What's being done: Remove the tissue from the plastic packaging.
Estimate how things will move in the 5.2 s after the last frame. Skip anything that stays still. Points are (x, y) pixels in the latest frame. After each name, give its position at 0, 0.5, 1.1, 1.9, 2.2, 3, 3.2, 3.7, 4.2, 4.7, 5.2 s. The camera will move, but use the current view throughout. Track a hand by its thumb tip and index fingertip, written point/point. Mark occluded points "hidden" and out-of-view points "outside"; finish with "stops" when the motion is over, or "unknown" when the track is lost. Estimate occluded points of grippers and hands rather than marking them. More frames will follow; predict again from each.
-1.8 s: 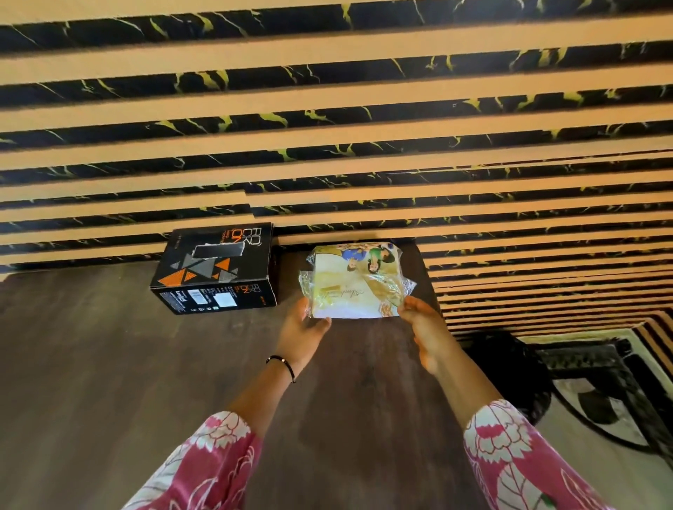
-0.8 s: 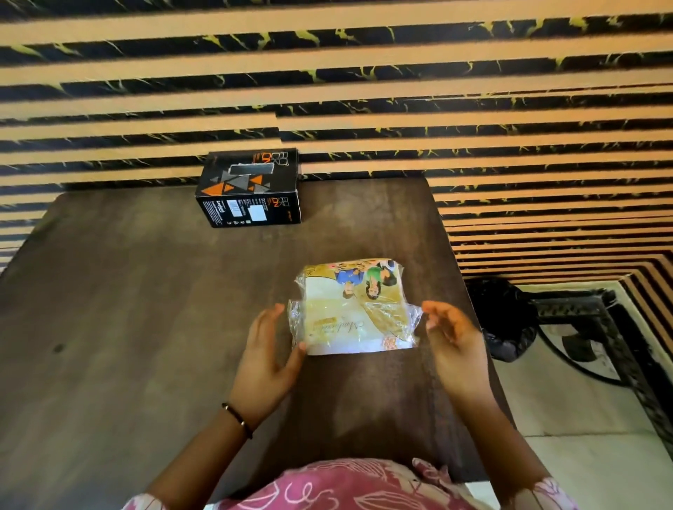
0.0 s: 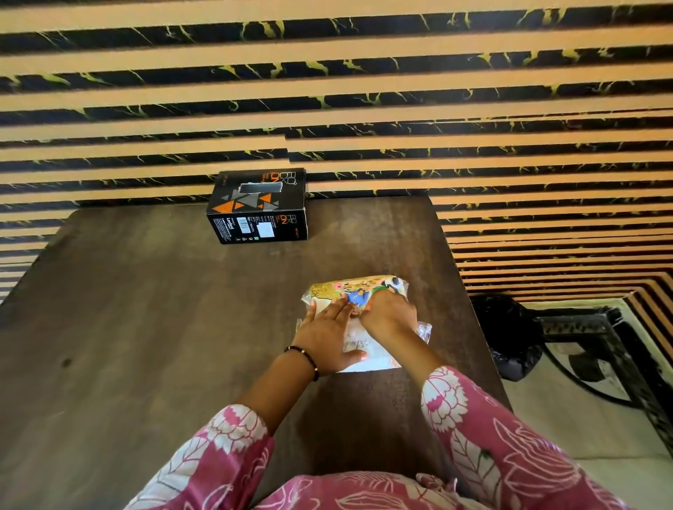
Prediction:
clear plastic packaging with yellow print: (355, 315) (358, 322) (364, 337) (360, 321) (352, 314) (358, 311) (364, 312) (360, 313) (361, 318) (372, 335) (374, 352)
stack of white tissues with orange border: (356, 329) (359, 328) (363, 330) (351, 308) (347, 304) (349, 303) (349, 304) (348, 306) (350, 314) (360, 326) (361, 342)
left hand: (366, 350)/(351, 298) (370, 342)/(357, 312) (369, 357)/(350, 303) (370, 360)/(372, 354) (375, 346)/(377, 341) (389, 345)/(384, 343) (388, 346)/(386, 340) (387, 344)/(385, 337) (396, 346)/(392, 348) (363, 325)/(363, 308) (309, 304)/(305, 302)
right hand: (366, 304)/(373, 302) (375, 315)/(369, 305) (385, 408)/(378, 388) (396, 396)/(385, 382) (383, 374)/(372, 357) (376, 355)/(372, 336) (377, 336)/(370, 322) (375, 348)/(369, 330) (385, 332)/(369, 332) (370, 331)/(365, 331) (371, 350)/(381, 340)

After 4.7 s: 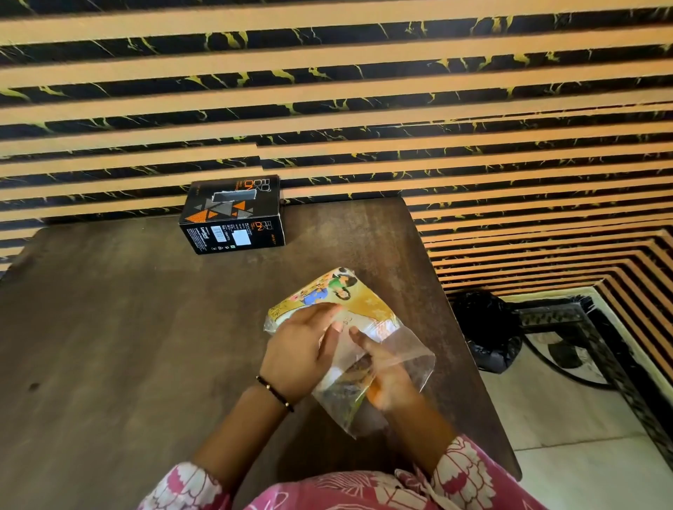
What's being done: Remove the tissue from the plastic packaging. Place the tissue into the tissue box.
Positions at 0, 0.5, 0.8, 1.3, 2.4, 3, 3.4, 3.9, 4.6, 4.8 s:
clear plastic packaging with yellow print: (349, 334) (355, 352) (358, 352) (327, 351) (257, 311) (198, 339) (100, 368) (69, 364) (95, 377) (73, 381)
stack of white tissues with orange border: (342, 328) (344, 345) (345, 349) (369, 360) (399, 334) (410, 332) stops
left hand: (338, 324)/(339, 307) (287, 308)/(284, 306) (291, 321)/(293, 329) (263, 326)/(257, 323) (216, 356)/(210, 356) (126, 401)/(122, 396) outside outside outside outside/(2, 356)
right hand: (348, 331)/(343, 331) (351, 350)/(361, 340) (355, 352)/(361, 332) (389, 354)/(395, 328) (396, 365)/(397, 356) (251, 380)/(237, 378) (49, 405)/(61, 391) outside/(5, 351) (43, 397)/(48, 362) (119, 346)/(120, 326)

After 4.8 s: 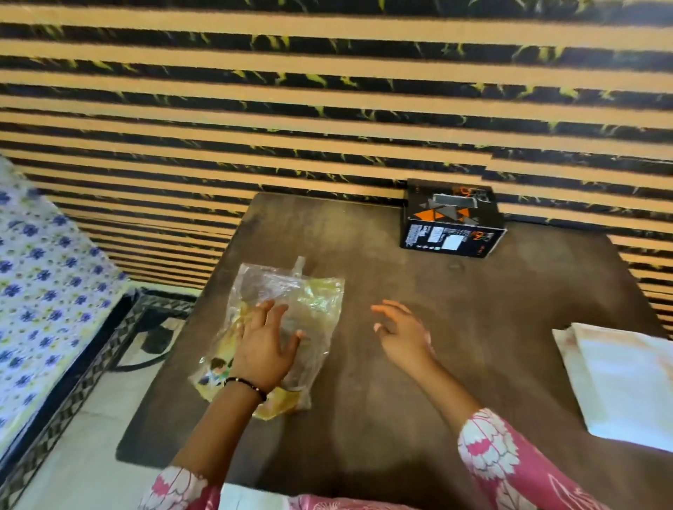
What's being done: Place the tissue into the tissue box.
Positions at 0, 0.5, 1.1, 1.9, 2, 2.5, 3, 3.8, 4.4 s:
clear plastic packaging with yellow print: (279, 334) (257, 335) stops
black tissue box with orange triangles: (451, 218) (451, 218) (455, 216) (454, 323) (452, 327) (441, 331) (435, 345) stops
left hand: (304, 328)/(286, 306) (423, 251)/(396, 236) (428, 238)/(418, 220) (398, 354)/(390, 335) (392, 347)/(380, 330) (491, 319)/(464, 280) (479, 334)/(462, 291) stops
right hand: (376, 323)/(371, 304) (499, 267)/(513, 255) (488, 242)/(495, 222) (509, 393)/(520, 357) (514, 391)/(526, 356) (486, 323)/(506, 291) (500, 321)/(498, 313) (517, 301)/(509, 318) (501, 356)/(493, 347)

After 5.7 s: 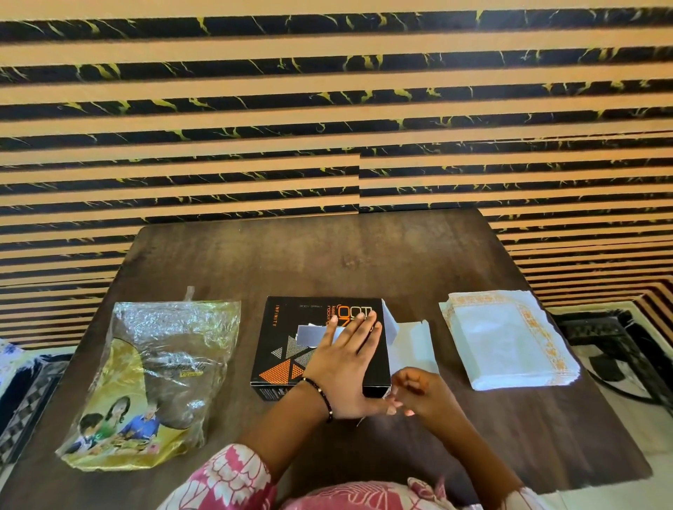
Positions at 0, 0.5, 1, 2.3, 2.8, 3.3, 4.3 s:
stack of white tissues with orange border: (508, 339) (508, 339) (508, 339) (513, 330) (488, 314) (466, 308) (504, 339)
left hand: (399, 401)/(380, 317) (397, 397)/(381, 319) (396, 391)/(383, 318) (462, 345)/(448, 317) (440, 312)/(490, 333) (415, 304)/(463, 298) (491, 342)/(489, 329)
right hand: (389, 389)/(386, 390) (393, 326)/(386, 294) (377, 317)/(360, 301) (491, 363)/(478, 322) (518, 343)/(523, 307) (619, 325)/(558, 292) (568, 339)/(515, 312)

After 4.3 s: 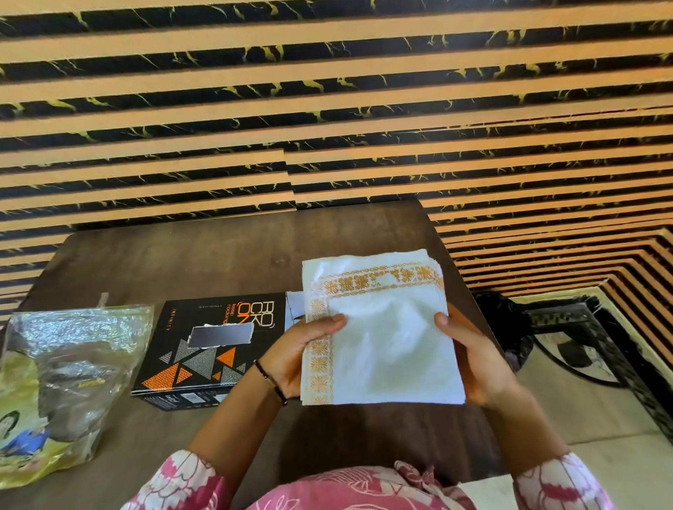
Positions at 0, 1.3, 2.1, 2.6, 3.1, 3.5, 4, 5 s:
stack of white tissues with orange border: (380, 329) (343, 340) (335, 327) (330, 329) (341, 337) (329, 350) (326, 338) (317, 344)
left hand: (353, 333)/(369, 319) (283, 331)/(271, 292) (297, 350)/(273, 293) (294, 347)/(275, 292) (293, 353)/(276, 295) (294, 356)/(276, 295) (295, 359)/(277, 297) (290, 349)/(276, 293)
right hand: (428, 325)/(403, 300) (395, 343)/(368, 329) (358, 323)/(345, 305) (354, 324)/(346, 301) (372, 331)/(358, 307) (360, 346)/(348, 332) (355, 333)/(340, 309) (330, 342)/(338, 328)

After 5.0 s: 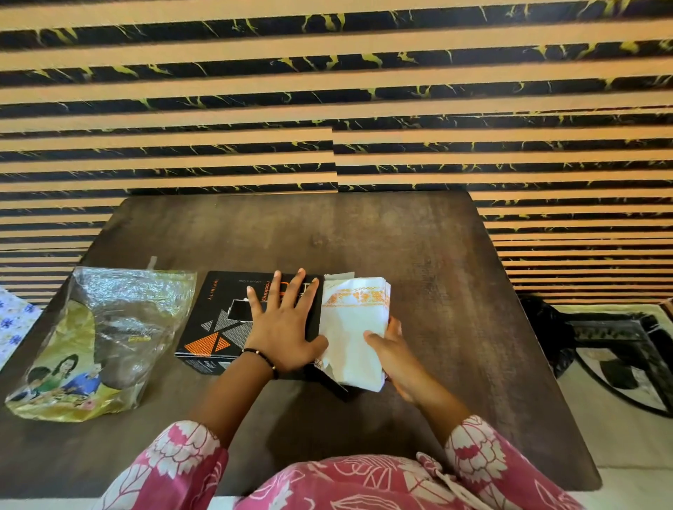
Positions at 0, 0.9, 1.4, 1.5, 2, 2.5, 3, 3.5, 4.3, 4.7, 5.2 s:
left hand: (324, 333)/(315, 274) (328, 330)/(317, 275) (317, 316)/(317, 277) (318, 317)/(317, 279) (320, 318)/(319, 277) (319, 315)/(318, 276) stops
right hand: (364, 331)/(373, 317) (387, 332)/(391, 326) (333, 378)/(313, 359) (330, 377)/(312, 363) (323, 346)/(307, 340) (380, 308)/(393, 293) (377, 290)/(378, 311) (369, 332)/(374, 334) (345, 326)/(368, 311) (353, 331)/(369, 318) (344, 332)/(353, 311)

